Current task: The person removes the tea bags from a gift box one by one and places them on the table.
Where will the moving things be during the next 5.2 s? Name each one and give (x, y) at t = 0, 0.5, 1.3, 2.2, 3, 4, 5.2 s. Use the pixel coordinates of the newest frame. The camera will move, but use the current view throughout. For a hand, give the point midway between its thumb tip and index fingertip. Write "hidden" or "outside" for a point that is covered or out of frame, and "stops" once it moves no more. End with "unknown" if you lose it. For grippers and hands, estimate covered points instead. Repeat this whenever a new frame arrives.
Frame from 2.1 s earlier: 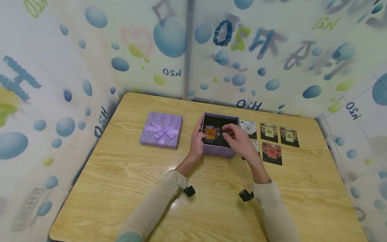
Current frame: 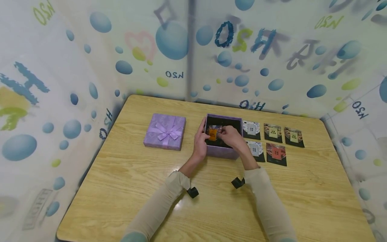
tea bag with orange label: (213, 134) (214, 130) (218, 126) (238, 129) (256, 134) (291, 141) (299, 157)
right hand: (215, 134) (216, 128) (222, 121) (243, 126) (263, 131) (296, 141) (306, 157)

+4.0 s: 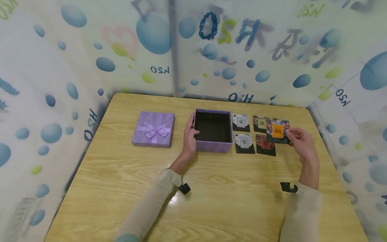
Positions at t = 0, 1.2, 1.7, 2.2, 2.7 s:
tea bag with orange label: (278, 131) (287, 147) stops
right hand: (284, 131) (294, 146) stops

